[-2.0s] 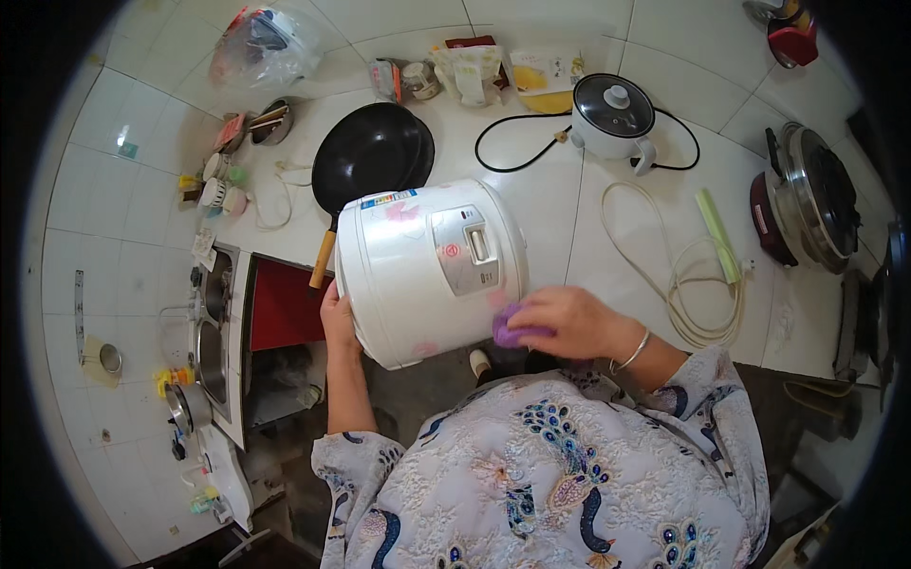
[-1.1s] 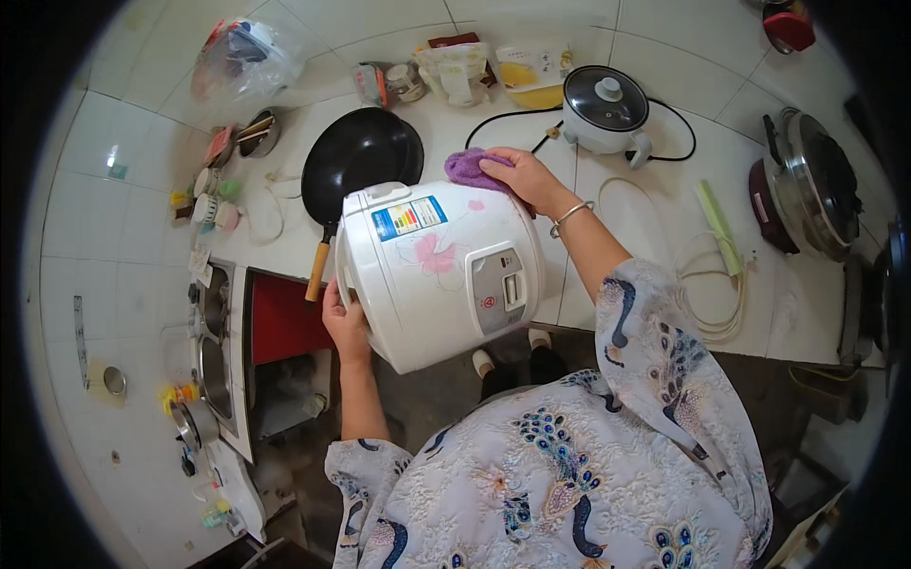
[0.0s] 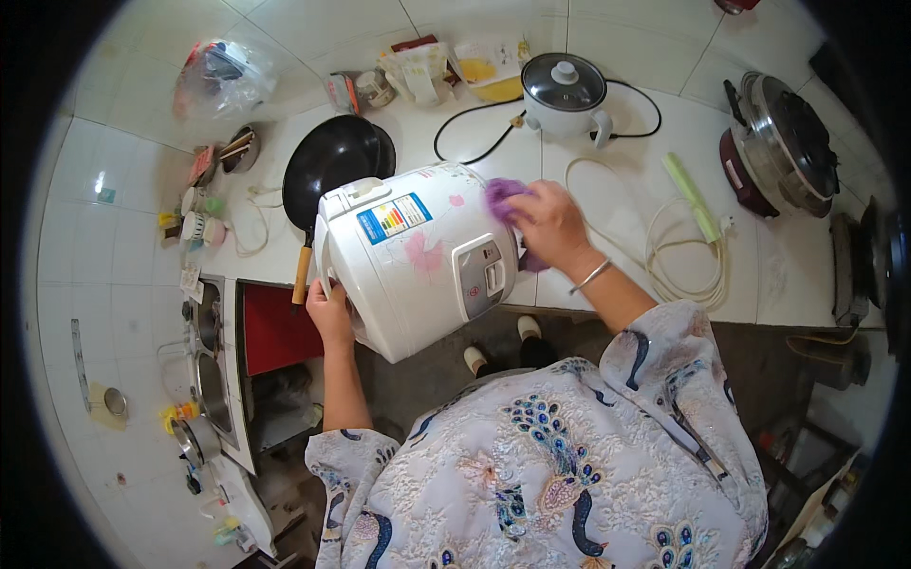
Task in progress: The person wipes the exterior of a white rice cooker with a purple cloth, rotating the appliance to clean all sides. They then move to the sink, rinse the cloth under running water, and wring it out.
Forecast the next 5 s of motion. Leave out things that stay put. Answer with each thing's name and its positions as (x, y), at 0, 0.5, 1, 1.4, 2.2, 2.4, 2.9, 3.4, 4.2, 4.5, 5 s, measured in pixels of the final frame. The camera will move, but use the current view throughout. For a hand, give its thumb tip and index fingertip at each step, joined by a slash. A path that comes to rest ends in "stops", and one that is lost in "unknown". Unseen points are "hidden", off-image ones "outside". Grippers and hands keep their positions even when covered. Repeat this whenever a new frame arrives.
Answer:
white rice cooker: (419, 259) (411, 264) (421, 266) (425, 249) (431, 264) (428, 266) (432, 236) (428, 245) (430, 239) (424, 224) (435, 230)
purple cloth: (505, 201) (503, 195) (475, 189) (513, 188) (486, 184) (512, 195) (532, 195) (526, 211) (476, 257) (433, 207) (442, 199)
left hand: (339, 277)/(339, 280) (337, 284)/(335, 286) (346, 286)/(343, 279) (321, 262)/(344, 266) (338, 286)/(351, 299) (338, 290)/(354, 298) (335, 251)/(350, 249) (338, 268)/(356, 261) (354, 267)/(369, 256) (357, 257)/(369, 247) (360, 253)/(359, 238)
right hand: (514, 216)/(509, 208) (510, 213)/(504, 199) (482, 204)/(473, 190) (517, 188)/(505, 182) (491, 194)/(492, 177) (515, 189)/(506, 185) (539, 191)/(528, 183) (525, 216)/(523, 203) (470, 289)/(457, 288) (413, 228)/(409, 219) (418, 231)/(410, 219)

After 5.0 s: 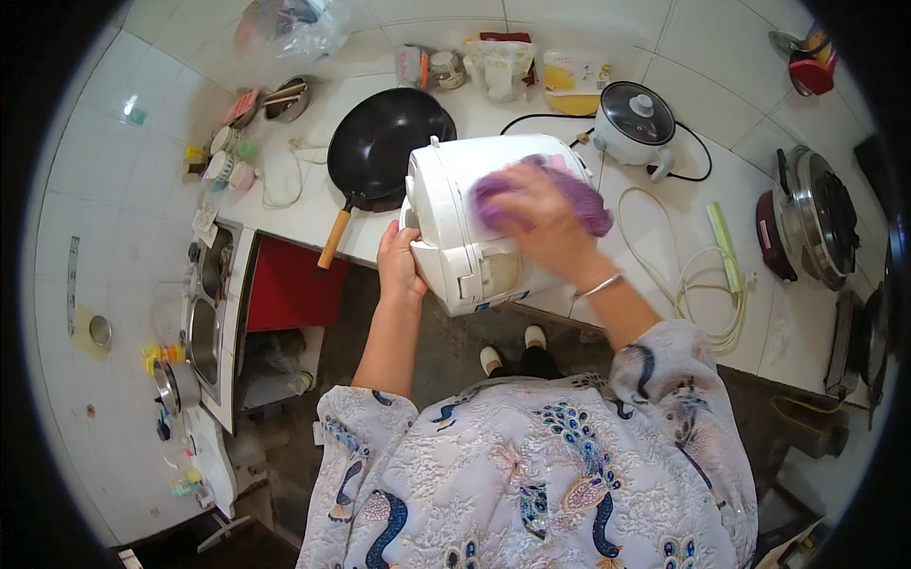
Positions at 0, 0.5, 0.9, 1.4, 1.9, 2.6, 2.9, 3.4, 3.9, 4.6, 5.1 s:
white rice cooker: (491, 225) (489, 243) (494, 250) (504, 258) (509, 254) (506, 247) (513, 247) (509, 233) (511, 235) (501, 225) (483, 239)
purple cloth: (530, 196) (608, 225) (566, 172) (531, 207) (505, 272) (468, 215) (496, 215) (464, 276) (506, 223) (478, 304) (558, 224)
left hand: (411, 231)/(410, 216) (404, 255)/(396, 227) (412, 271)/(395, 238) (431, 275)/(405, 243) (430, 267)/(409, 234) (426, 254)/(405, 224) (437, 254)/(416, 219) (427, 239)/(406, 207) (435, 236)/(413, 202) (422, 231)/(402, 203) (401, 242)/(393, 212)
right hand: (498, 222)/(493, 208) (619, 194)/(614, 190) (559, 183)/(555, 175) (528, 225)/(527, 206) (497, 298)/(492, 279) (476, 228)/(474, 218) (498, 228)/(503, 218) (478, 295)/(471, 280) (487, 182)/(495, 177) (489, 313)/(487, 302) (560, 215)/(556, 205)

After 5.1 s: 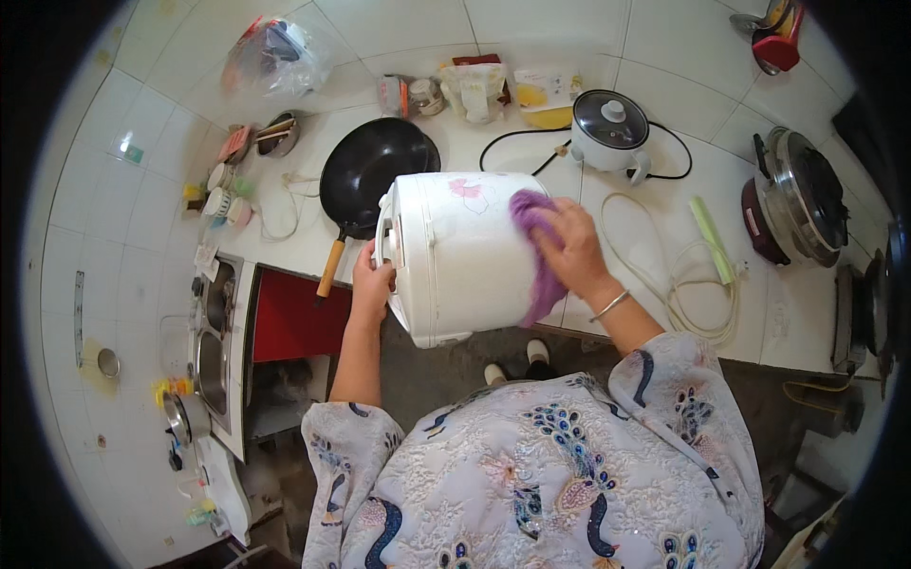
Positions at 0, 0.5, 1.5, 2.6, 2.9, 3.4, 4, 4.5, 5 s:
white rice cooker: (471, 257) (479, 270) (468, 280) (481, 277) stops
purple cloth: (535, 236) (467, 203) (496, 263) (497, 243) (508, 226) (547, 222) (545, 229) stops
left hand: (393, 265)/(384, 238) (401, 271)/(389, 241) (394, 280)/(376, 256) (407, 282)/(387, 254) stops
right hand: (537, 228)/(532, 218) (444, 220)/(432, 208) (472, 307)/(452, 298) (513, 248)/(504, 237) (518, 244)/(510, 231) (528, 217)/(519, 192) (517, 217)/(523, 195) (523, 215)/(523, 194) (520, 217)/(511, 199)

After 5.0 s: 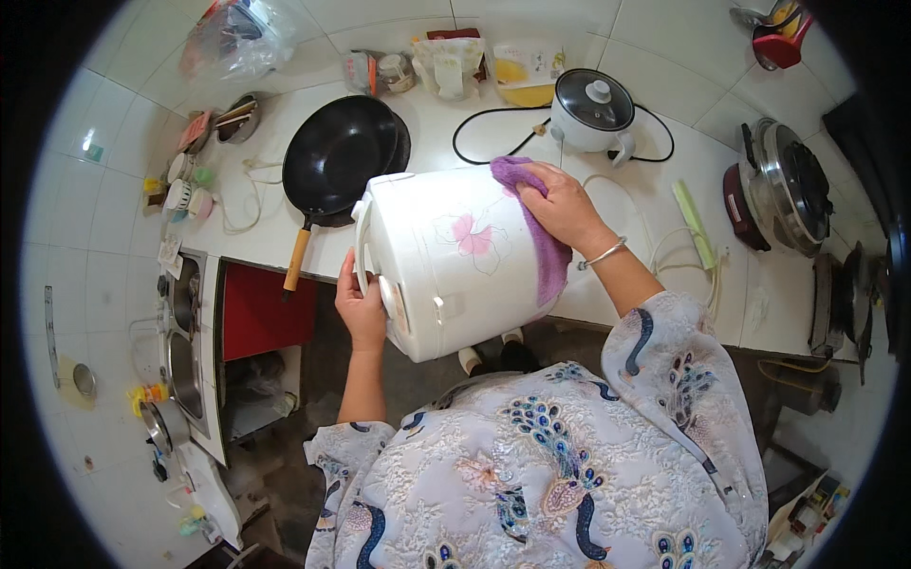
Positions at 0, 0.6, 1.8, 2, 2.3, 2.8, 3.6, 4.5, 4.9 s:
white rice cooker: (457, 259) (463, 264) (453, 274) (454, 273) (461, 270) (464, 270) (457, 269) (457, 267) (438, 259)
purple cloth: (535, 220) (449, 207) (498, 194) (490, 186) (497, 186) (501, 183) (489, 215) (480, 223) (533, 210)
left hand: (377, 272)/(354, 245) (383, 270)/(362, 238) (371, 271)/(370, 268) (373, 272)/(373, 269) (375, 273)/(376, 268) (379, 273)/(378, 269) (382, 273)/(378, 268) (380, 276)/(378, 269) (357, 265)/(363, 264)
right hand: (503, 204)/(493, 184) (421, 219)/(411, 191) (500, 226)/(495, 181) (489, 233)/(482, 178) (495, 234)/(488, 176) (503, 223)/(491, 176) (459, 246)/(447, 223) (446, 260)/(421, 235) (538, 240)/(533, 219)

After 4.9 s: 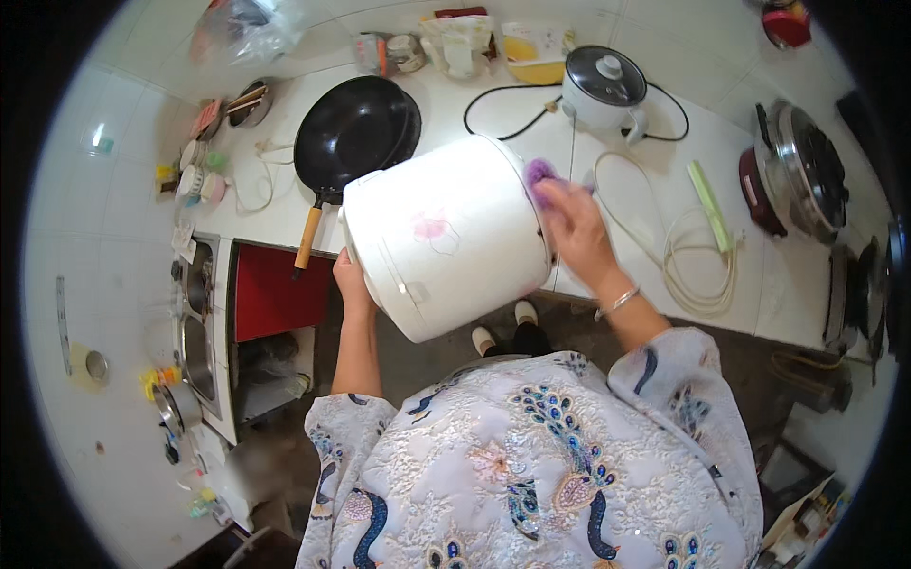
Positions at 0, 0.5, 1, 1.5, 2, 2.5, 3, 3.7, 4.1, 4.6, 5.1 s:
white rice cooker: (447, 236) (428, 253) (432, 251) (454, 247) (467, 209) (463, 219) (473, 222) (486, 238) (488, 243) (502, 244) (485, 237)
purple cloth: (541, 182) (615, 197) (473, 224) (493, 146) (454, 189) (499, 179) (493, 208) (478, 191) (506, 188) (416, 210) (601, 168)
left hand: (366, 242)/(371, 242) (366, 251)/(371, 246) (363, 257)/(367, 251) (371, 244)/(372, 244) (385, 220)/(380, 218) (401, 235)/(393, 235) (410, 243)/(397, 244) (429, 263)/(407, 258) (442, 270)/(418, 267) (441, 269)/(419, 259) (413, 262)/(400, 260)
right hand: (546, 214)/(541, 192) (646, 178)/(613, 164) (488, 246)/(460, 218) (475, 130)/(470, 130) (460, 217)/(449, 172) (497, 169)/(499, 137) (504, 228)/(493, 195) (472, 230)/(461, 194) (510, 216)/(486, 191) (425, 225)/(402, 204) (595, 150)/(593, 144)

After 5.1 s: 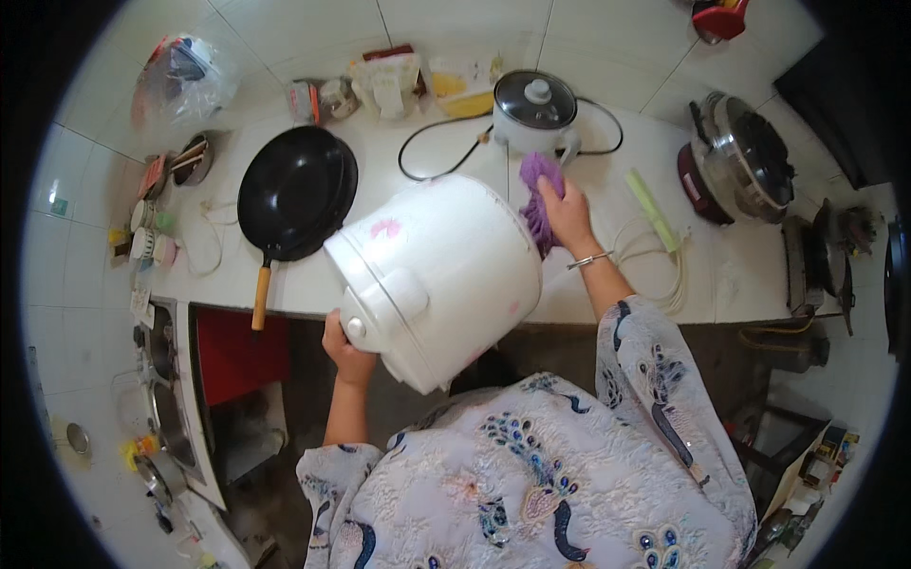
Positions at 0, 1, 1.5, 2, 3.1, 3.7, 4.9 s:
purple cloth: (541, 196) (497, 235) (499, 212) (516, 200) (478, 249) (510, 216) (540, 290)
right hand: (534, 181)/(531, 173) (502, 244)/(492, 215) (519, 240)/(509, 219) (517, 224)/(504, 207) (479, 275)/(472, 255) (497, 232)/(489, 215) (545, 311)/(534, 289)

